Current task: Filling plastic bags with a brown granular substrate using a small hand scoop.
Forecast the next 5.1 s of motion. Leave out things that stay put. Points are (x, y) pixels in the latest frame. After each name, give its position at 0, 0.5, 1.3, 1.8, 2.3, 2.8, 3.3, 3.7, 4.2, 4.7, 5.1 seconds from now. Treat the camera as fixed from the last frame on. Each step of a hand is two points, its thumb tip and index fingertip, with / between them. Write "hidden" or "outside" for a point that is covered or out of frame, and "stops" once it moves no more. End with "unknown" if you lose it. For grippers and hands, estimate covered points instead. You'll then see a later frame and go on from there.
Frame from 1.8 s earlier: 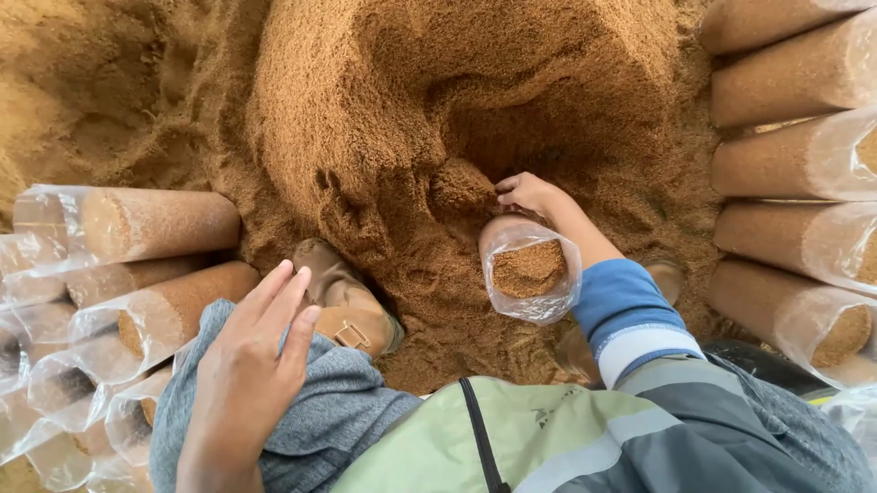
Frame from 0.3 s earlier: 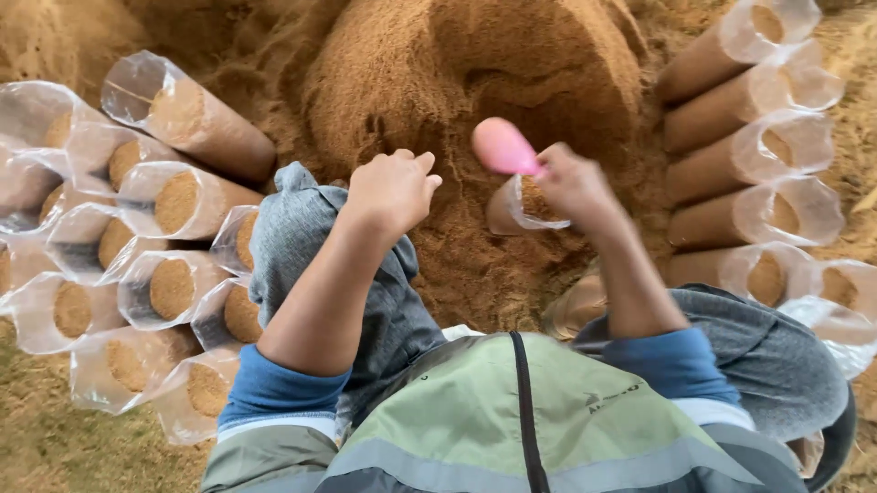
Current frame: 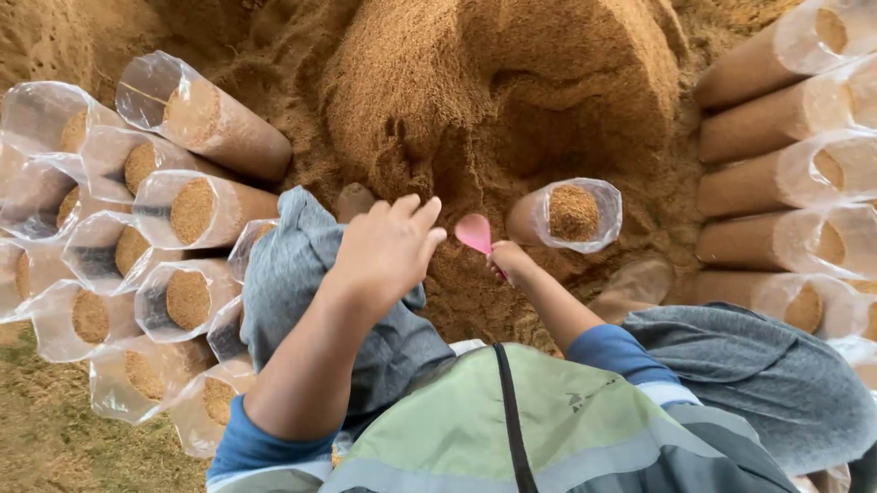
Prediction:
pink plastic hand scoop: (478, 238) (471, 213) (514, 149) (611, 221) (576, 182) (495, 217) (483, 206) (489, 155) (575, 186) (615, 213) (490, 198)
left hand: (436, 227)/(437, 203) (431, 229)/(429, 206) (440, 233)/(434, 207) (448, 237)/(445, 208) (439, 234)/(439, 206) (429, 223)/(428, 191) (427, 228)/(422, 190) (430, 230)/(425, 205) (435, 227)/(432, 202) stops
right hand: (488, 256)/(491, 248) (470, 204)/(471, 199) (516, 178)/(520, 168) (603, 253)/(620, 237) (577, 225)/(583, 202) (495, 235)/(493, 225) (482, 200)/(484, 192) (491, 177)/(494, 167) (577, 216)/(584, 200) (620, 254)/(625, 235) (496, 233)/(501, 213)

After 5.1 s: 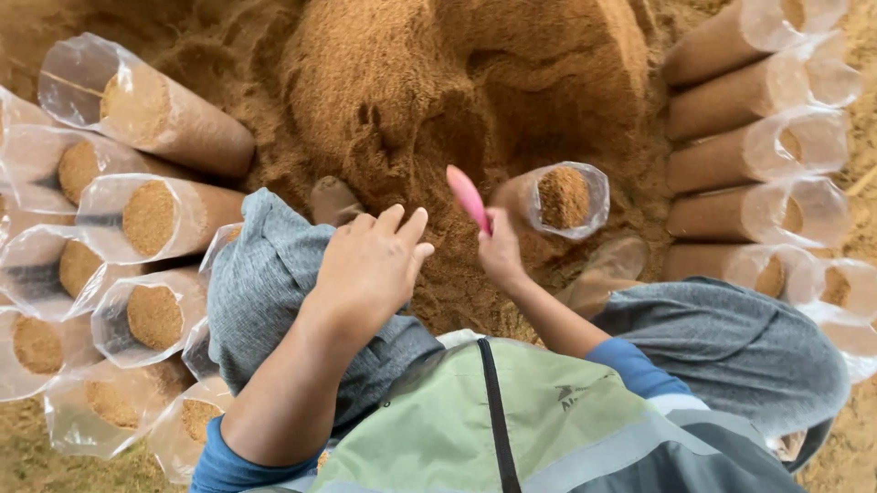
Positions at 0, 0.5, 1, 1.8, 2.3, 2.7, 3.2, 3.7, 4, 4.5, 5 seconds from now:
pink plastic hand scoop: (469, 199) (440, 210) (431, 175) (593, 195) (594, 148) (583, 145) stops
clear plastic bag of brown substrate: (555, 200) (555, 200) (555, 200) (555, 200) (546, 190) (535, 188) stops
left hand: (424, 248)/(419, 215) (408, 240)/(403, 200) (418, 240)/(411, 211) (509, 253)/(496, 237) (536, 195)/(514, 163) (506, 183)/(514, 169) (516, 180)/(520, 159) (517, 189)/(522, 158) (524, 191)/(527, 155) (516, 190)/(521, 158) (513, 192)/(519, 156)
right hand: (477, 235)/(480, 214) (445, 209)/(438, 207) (441, 199)/(439, 188) (583, 233)/(589, 214) (596, 188)/(609, 176) (581, 181)/(588, 184) (582, 182)/(588, 183) stops

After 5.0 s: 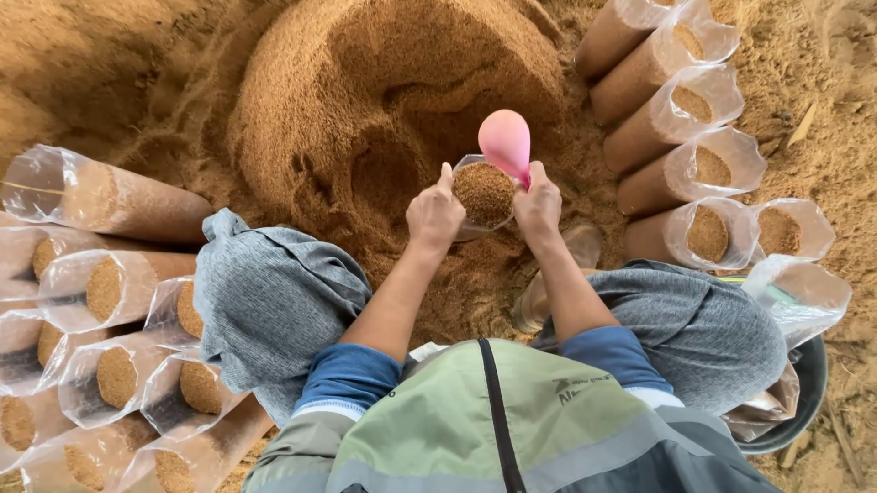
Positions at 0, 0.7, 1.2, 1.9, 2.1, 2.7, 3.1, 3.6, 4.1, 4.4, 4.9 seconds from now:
pink plastic hand scoop: (506, 145) (486, 186) (495, 197) (491, 192) (488, 193) (501, 206) (516, 162) (498, 188) (487, 206) (490, 201) (478, 190)
left hand: (448, 198)/(447, 165) (453, 196)/(458, 165) (451, 197)/(456, 164) (460, 209)/(465, 169) (457, 209)/(466, 168) (472, 212)/(474, 205) (503, 209)/(496, 194) (461, 229)/(474, 192) (469, 240)/(476, 230) (472, 235)/(477, 225) (462, 221)/(468, 214)
right hand: (517, 182)/(522, 177) (504, 203)/(500, 187) (517, 218)/(516, 201) (509, 208)/(507, 199) (506, 205)/(504, 195) (528, 215)/(525, 205) (528, 192)/(533, 183) (509, 206)/(522, 192) (515, 193)/(512, 196) (516, 196)/(515, 197) (516, 202)/(511, 199)

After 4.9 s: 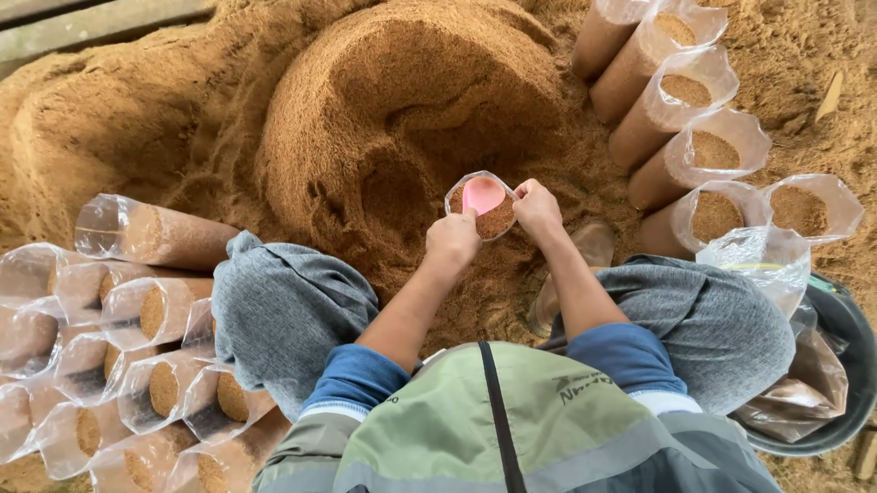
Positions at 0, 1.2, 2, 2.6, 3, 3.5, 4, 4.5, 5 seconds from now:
pink plastic hand scoop: (480, 197) (487, 217) (490, 208) (483, 200) (475, 200) (488, 199) (490, 201) (483, 202) (489, 215)
left hand: (467, 228)/(473, 221) (457, 246)/(474, 237) (472, 237)/(480, 227) (469, 232)/(476, 225) (463, 232)/(469, 226) (508, 260)/(499, 216) (455, 214)/(445, 184) (456, 207)/(456, 177) (455, 209)/(458, 175)
right hand: (517, 205)/(513, 202) (515, 200)/(510, 196) (517, 200)/(513, 201) (513, 199)/(512, 200) (516, 203)/(511, 201) (488, 226)/(495, 234) (509, 224)/(507, 219) (501, 213)/(499, 204) (511, 221)/(506, 207)

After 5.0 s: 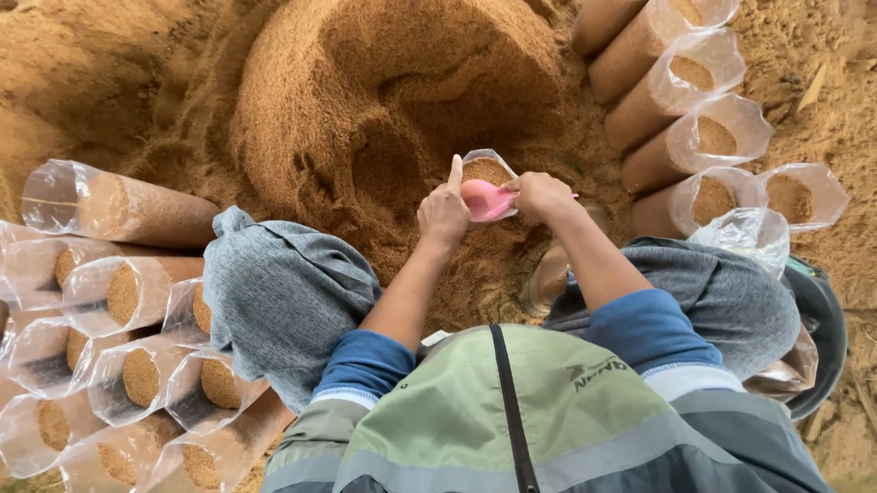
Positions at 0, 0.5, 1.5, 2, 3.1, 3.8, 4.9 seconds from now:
pink plastic hand scoop: (488, 200) (506, 194) (494, 195) (494, 191) (485, 193) (490, 198) (487, 186)
left hand: (456, 194)/(458, 158) (491, 216)/(489, 214) (472, 184)/(448, 168) (461, 181)/(453, 174) (466, 177)/(457, 165) (461, 178)/(455, 168) (465, 190)/(460, 182)

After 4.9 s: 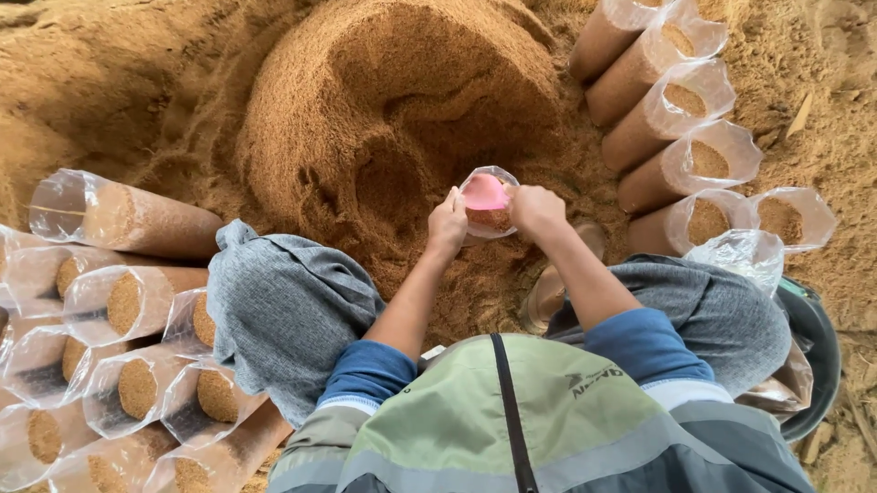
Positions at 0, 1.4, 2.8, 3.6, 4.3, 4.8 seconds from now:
pink plastic hand scoop: (486, 194) (490, 193) (492, 214) (482, 206) (478, 198) (478, 195)
left hand: (466, 199)/(460, 190) (459, 194)/(454, 197) (454, 194)/(452, 169) stops
right hand: (507, 207)/(510, 203) (513, 202)/(508, 194) (519, 215)/(510, 203) (506, 216)/(500, 201) (497, 205)/(491, 193) (502, 203)/(500, 197)

